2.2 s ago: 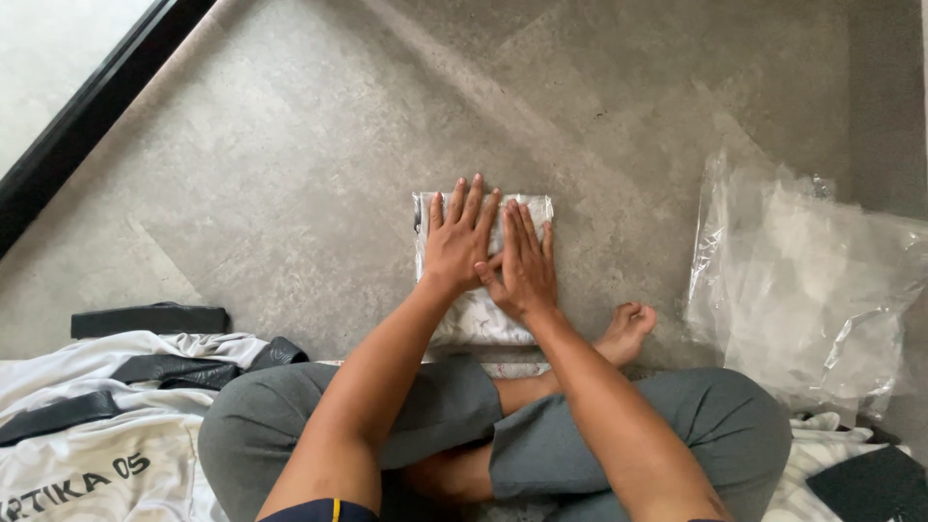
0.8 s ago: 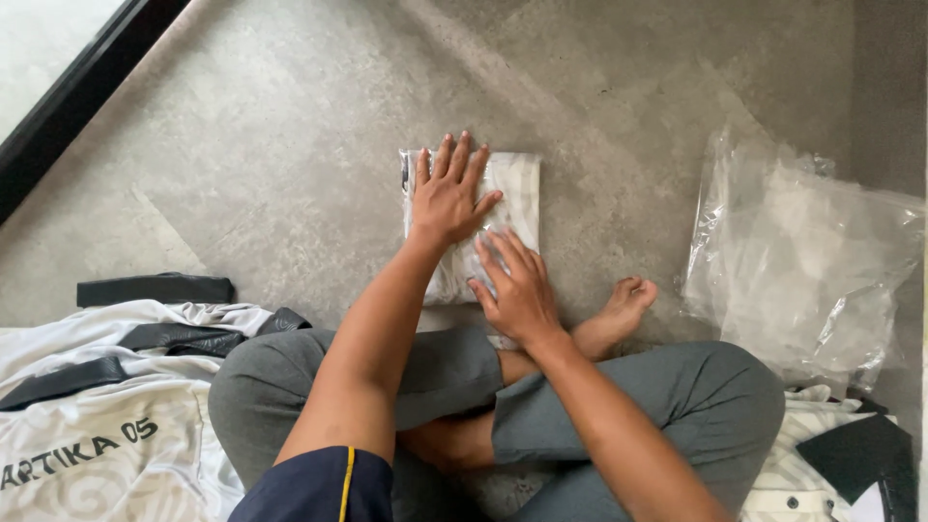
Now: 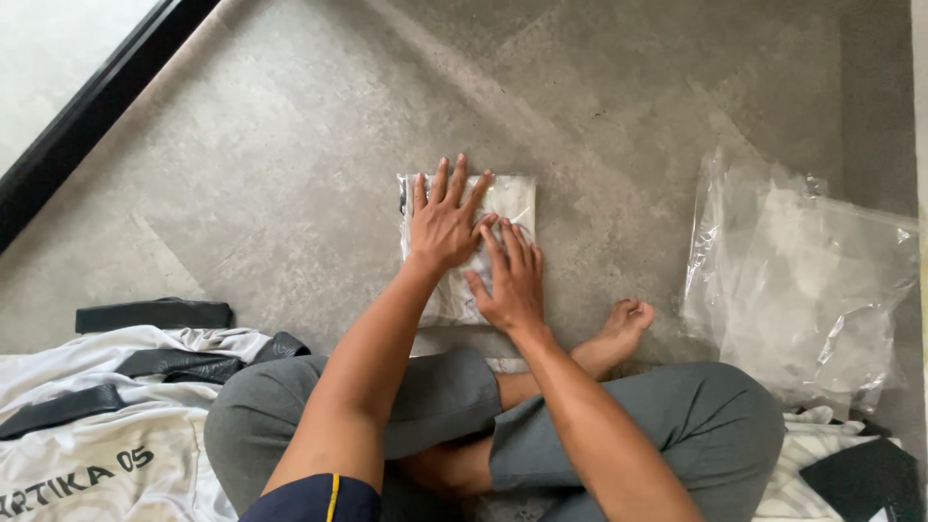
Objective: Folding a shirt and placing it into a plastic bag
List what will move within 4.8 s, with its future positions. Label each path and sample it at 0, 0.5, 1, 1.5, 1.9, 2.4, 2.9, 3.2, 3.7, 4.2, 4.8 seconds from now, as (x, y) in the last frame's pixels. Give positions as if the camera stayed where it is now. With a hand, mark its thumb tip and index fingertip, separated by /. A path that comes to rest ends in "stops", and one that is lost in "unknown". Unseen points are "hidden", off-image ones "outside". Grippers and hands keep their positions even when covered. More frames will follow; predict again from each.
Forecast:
folded polo shirt in clear plastic bag: (467, 249) (470, 269) (468, 284) (469, 283) (471, 283) (467, 275) (476, 265) (481, 270) (496, 279) (454, 263) (487, 272)
left hand: (496, 216)/(488, 173) (496, 237)/(474, 186) (445, 227)/(452, 214) (445, 224)/(437, 220) (451, 225)/(438, 193) (532, 231)/(514, 228) (527, 223)/(492, 222) (517, 218)/(500, 213) (514, 212)/(510, 207) (438, 186)/(434, 183) (435, 200)/(436, 209)
right hand: (466, 273)/(482, 227) (501, 239)/(516, 203) (532, 235)/(534, 227) (531, 236)/(532, 211) (535, 236)/(538, 208) (531, 228)/(536, 192) (539, 229)/(524, 168) (554, 192)/(541, 174) (547, 208)/(535, 180) (535, 210)/(539, 211) (560, 214)/(567, 221)

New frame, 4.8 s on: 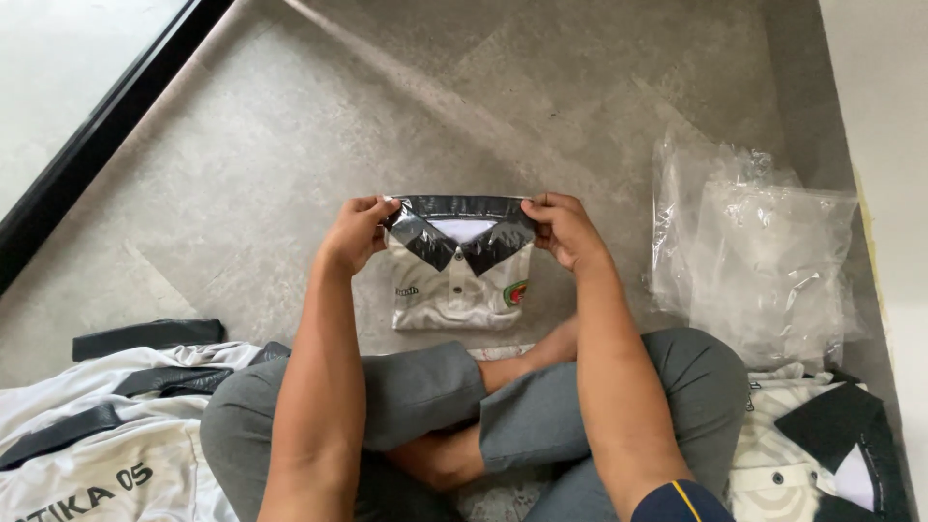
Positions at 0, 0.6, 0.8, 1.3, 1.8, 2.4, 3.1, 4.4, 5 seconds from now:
folded polo shirt in clear plastic bag: (458, 262) (454, 259) (456, 259) (457, 259) (423, 229) (421, 229) (422, 235) (450, 266) (461, 258)
left hand: (403, 200)/(405, 208) (403, 203)/(386, 202) (419, 201)/(399, 176) (486, 234)/(474, 195) (441, 202)/(419, 169) (443, 205)/(420, 171) (446, 208)/(423, 173) (401, 209)/(390, 198) (400, 196)/(400, 197)
right hand: (520, 203)/(527, 209) (509, 198)/(521, 196) (508, 202)/(520, 202) (509, 200)/(522, 202) (447, 323)/(478, 271) (471, 291)/(481, 264) (483, 280)/(488, 275) (506, 209)/(512, 198) (529, 208)/(531, 203)

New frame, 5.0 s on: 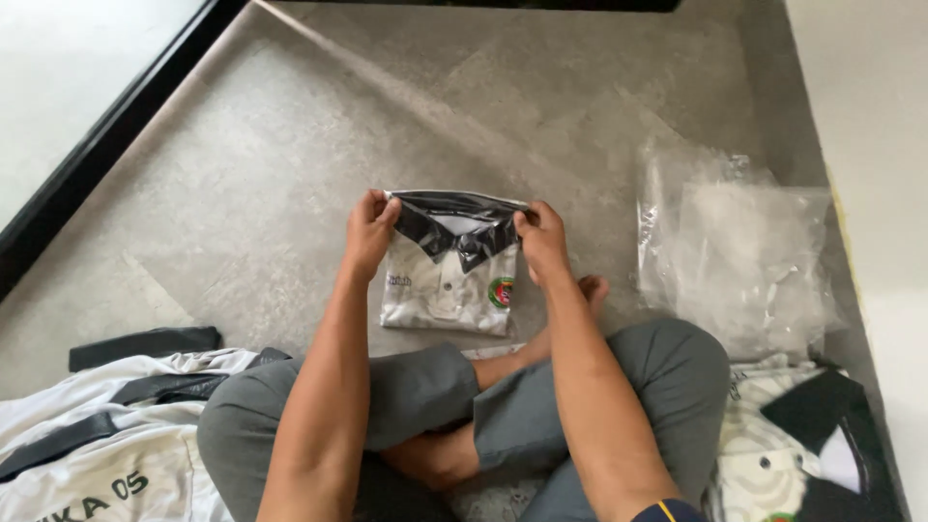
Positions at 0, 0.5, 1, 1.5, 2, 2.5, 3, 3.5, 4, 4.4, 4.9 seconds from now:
folded polo shirt in clear plastic bag: (452, 261) (573, 233) outside outside outside outside outside outside outside outside outside
left hand: (393, 201)/(392, 203) (494, 184)/(490, 180) (908, 385)/(847, 320) outside outside outside outside outside outside outside outside
right hand: (517, 211)/(520, 207) (673, 220)/(676, 211) outside outside outside outside outside outside outside outside outside

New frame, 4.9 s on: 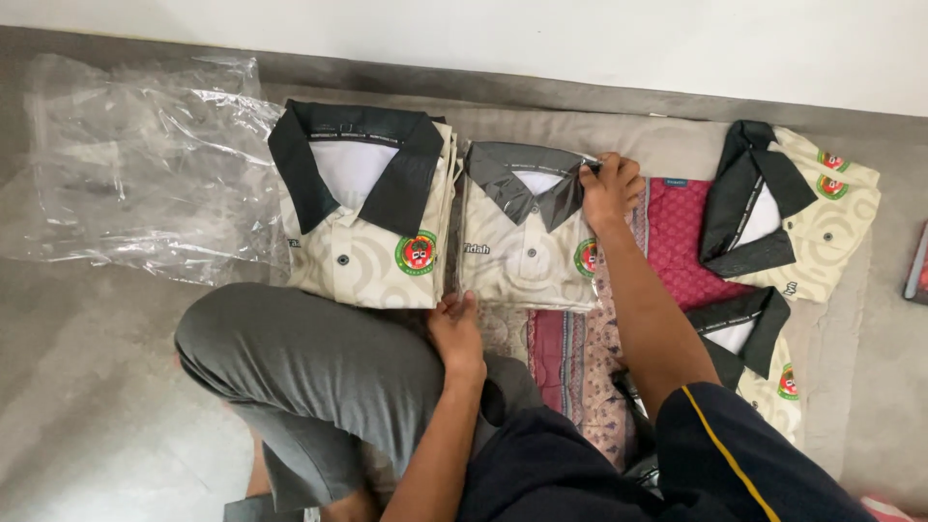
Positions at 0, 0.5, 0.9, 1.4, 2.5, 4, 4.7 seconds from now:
folded polo shirt in clear plastic bag: (531, 225) (530, 226) (531, 226) (531, 225) (530, 229) (530, 236) (512, 240)
left hand: (472, 291)/(461, 301) (468, 281)/(470, 289) (477, 281)/(466, 277) (483, 279)/(467, 283) (475, 289)/(458, 291) (500, 311)/(507, 304) (458, 316)/(442, 318)
right hand: (582, 167)/(601, 166) (582, 168)/(600, 166) (583, 167)/(601, 166) (582, 165)/(601, 166) (607, 156)/(608, 162) (507, 160)/(517, 148) (486, 144)/(484, 134)

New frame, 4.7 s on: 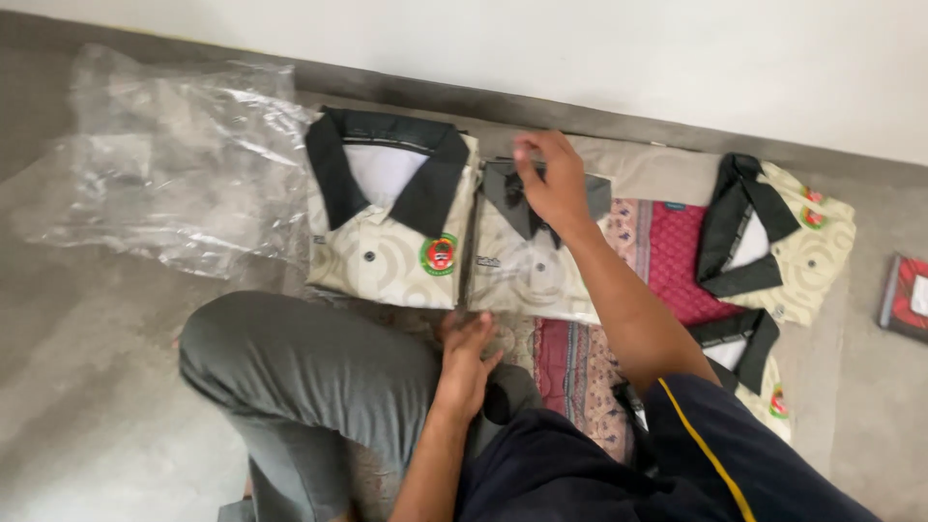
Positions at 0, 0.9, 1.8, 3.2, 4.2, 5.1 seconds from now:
left hand: (489, 308)/(464, 316) outside outside outside outside outside
right hand: (518, 151)/(516, 143) outside outside outside (148, 310)/(148, 304) (113, 411)/(47, 397)

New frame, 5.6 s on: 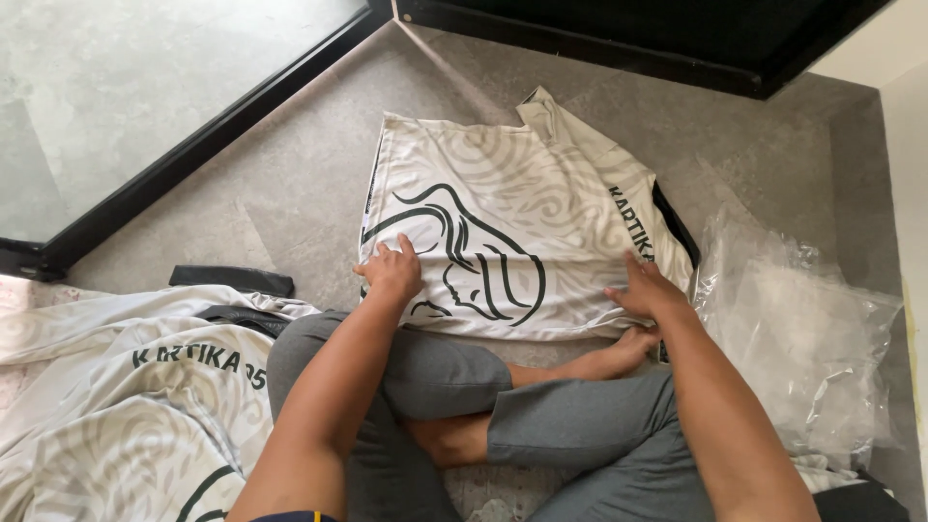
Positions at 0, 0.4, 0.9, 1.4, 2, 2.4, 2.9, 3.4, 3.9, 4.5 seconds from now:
cream KARTIKA 05 shirt with woman's face print: (522, 232) (521, 230) (525, 229) (526, 216) (529, 227) (531, 222) (532, 216) (532, 214) (529, 213) (520, 222)
left hand: (416, 278)/(399, 238) (437, 286)/(420, 231) (444, 287)/(425, 231) (440, 273)/(416, 220) (442, 300)/(435, 280) (424, 290)/(425, 291) (375, 262)/(384, 258) (383, 268)/(380, 253) (373, 255)/(372, 243) (356, 262)/(354, 254)
right hand: (604, 293)/(629, 255) (598, 294)/(614, 256) (596, 292)/(617, 253) (590, 291)/(604, 248) (605, 319)/(616, 284) (626, 302)/(614, 286) (616, 287)/(641, 255) (640, 273)/(631, 247) (619, 295)/(641, 257) (636, 310)/(620, 282)

